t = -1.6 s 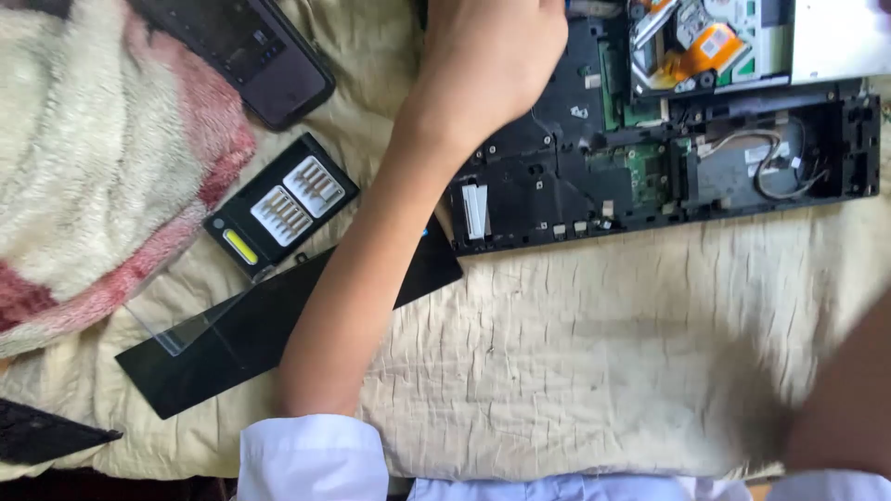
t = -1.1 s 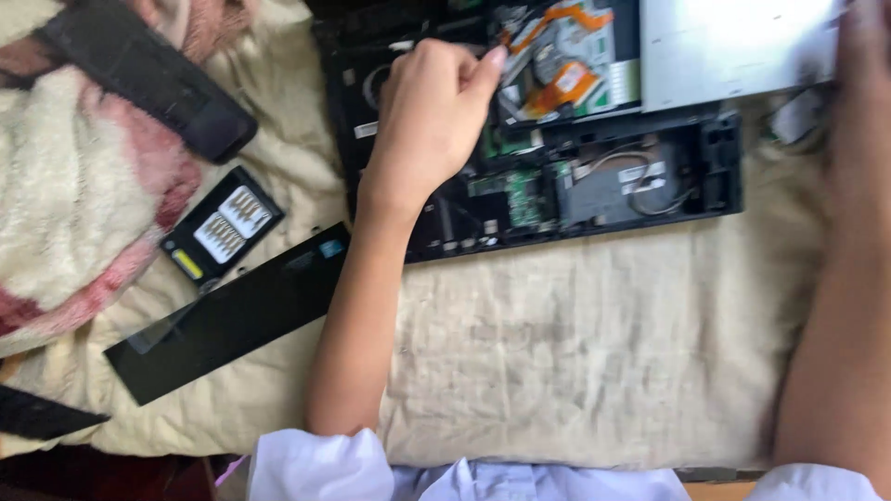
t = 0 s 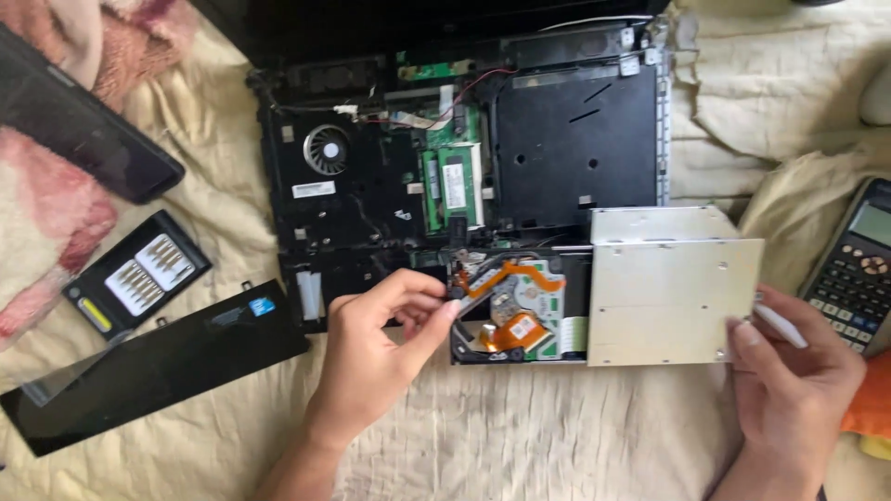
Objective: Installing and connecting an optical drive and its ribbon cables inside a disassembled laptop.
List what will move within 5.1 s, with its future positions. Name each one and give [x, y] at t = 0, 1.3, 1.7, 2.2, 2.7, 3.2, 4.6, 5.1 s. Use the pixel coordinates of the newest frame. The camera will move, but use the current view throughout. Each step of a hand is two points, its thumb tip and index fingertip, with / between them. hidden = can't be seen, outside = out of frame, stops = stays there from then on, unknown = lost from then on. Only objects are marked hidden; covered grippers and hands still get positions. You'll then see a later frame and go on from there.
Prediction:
optical drive with silver casing and orange ribbon: [606, 299] [583, 286] stops
white precision screwdriver: [780, 324] [618, 351] [517, 320] [513, 321] [450, 309] hidden [447, 305] [468, 319]
left hand: [455, 305]/[448, 303] [467, 322]/[452, 275] [460, 314]/[448, 270] [459, 310]/[449, 271] [444, 313]/[448, 277] stops
right hand: [739, 327]/[761, 290] [602, 339]/[612, 334] [494, 312]/[523, 317] [492, 309]/[519, 324] [420, 358]/[461, 316] [455, 316]/[429, 293] [448, 320]/[466, 310] [471, 313]/[441, 312]

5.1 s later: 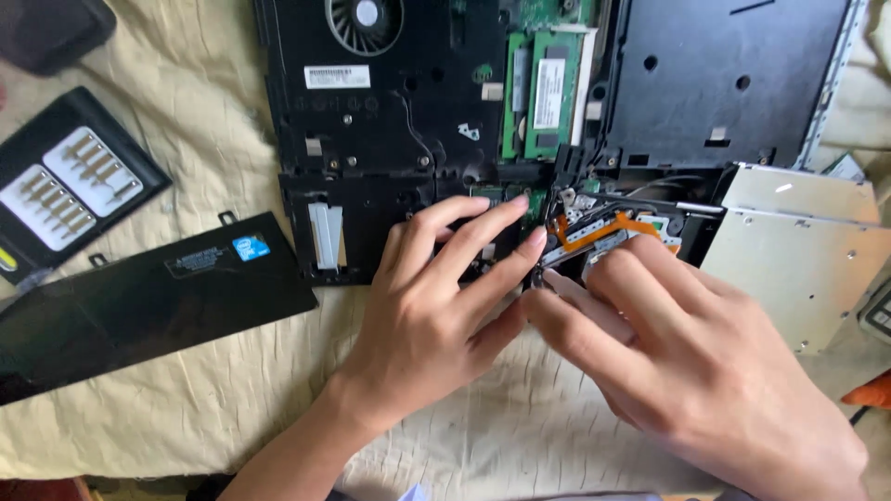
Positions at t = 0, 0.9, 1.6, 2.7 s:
white precision screwdriver: [588, 305] [578, 288] hidden outside
left hand: [531, 282]/[539, 240] [532, 283]/[550, 243] [543, 267]/[542, 274] [564, 247]/[542, 262]
right hand: [590, 296]/[546, 292] [570, 309]/[556, 292] [583, 318]/[569, 293] outside

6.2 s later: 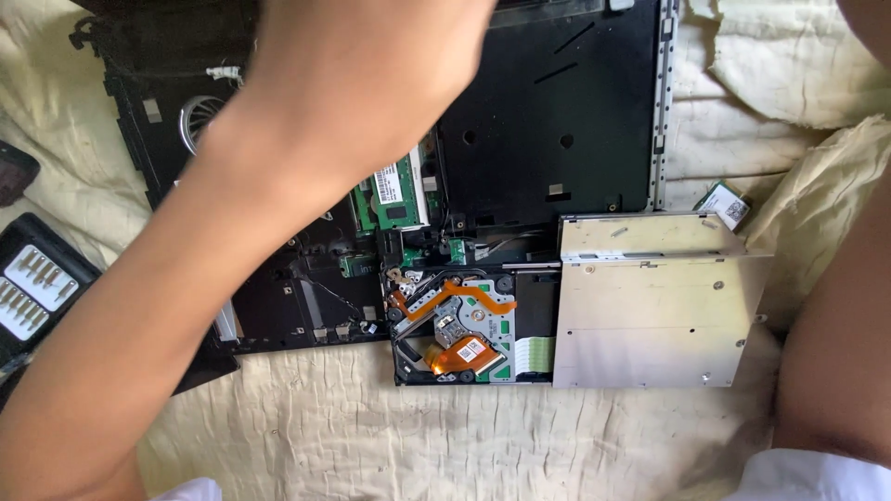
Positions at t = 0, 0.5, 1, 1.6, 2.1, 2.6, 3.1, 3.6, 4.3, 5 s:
white precision screwdriver: hidden hidden [212, 124] outside [39, 302] [27, 308] [32, 273] [33, 291] [67, 268] [442, 298]
black screwdriver bit case with clear lid: [35, 285] [35, 285] [35, 285] [37, 298] outside [1, 307] outside outside outside outside

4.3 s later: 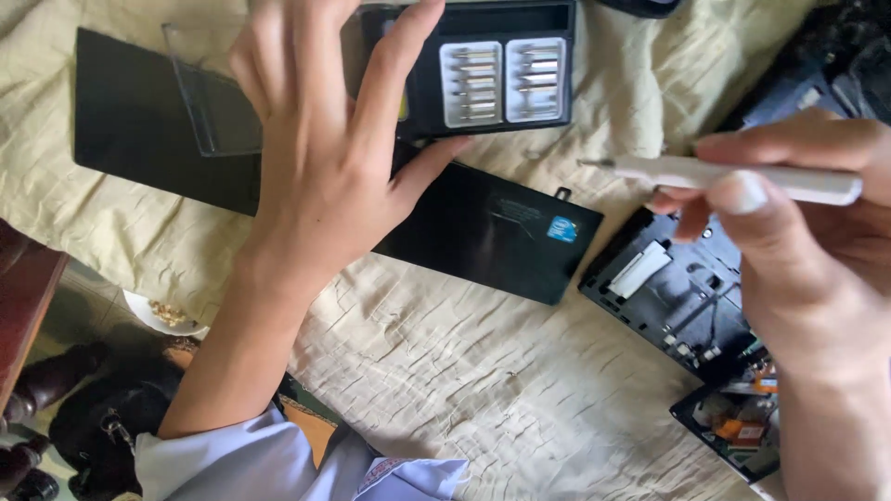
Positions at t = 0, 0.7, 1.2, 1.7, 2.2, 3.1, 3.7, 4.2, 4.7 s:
white precision screwdriver: [731, 177] outside outside outside outside outside outside outside outside
black screwdriver bit case with clear lid: [476, 70] [578, 102] stops
left hand: [490, 116]/[431, 1] outside outside outside outside outside outside outside outside
right hand: [723, 181]/[717, 145] outside unknown

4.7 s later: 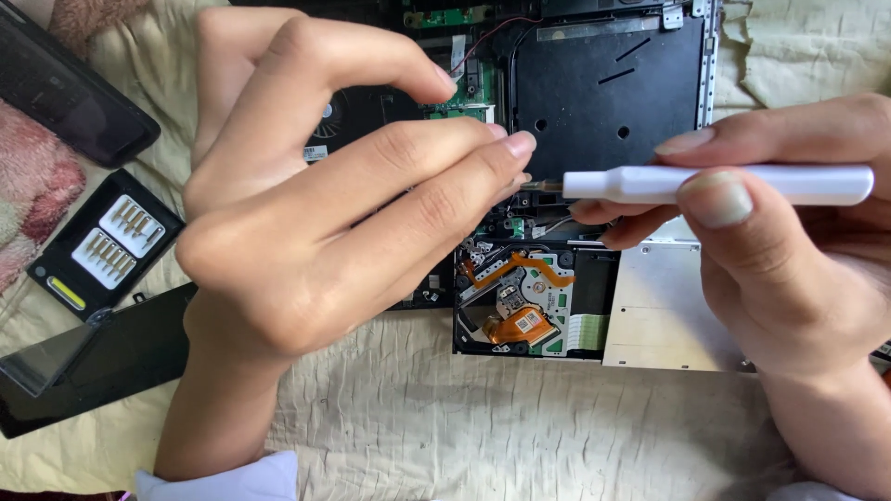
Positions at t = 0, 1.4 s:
white precision screwdriver: [710, 184] [740, 166]
left hand: [520, 129]/[505, 142] [400, 200]/[391, 192]
right hand: [713, 180]/[687, 154] [808, 169]/[769, 134]

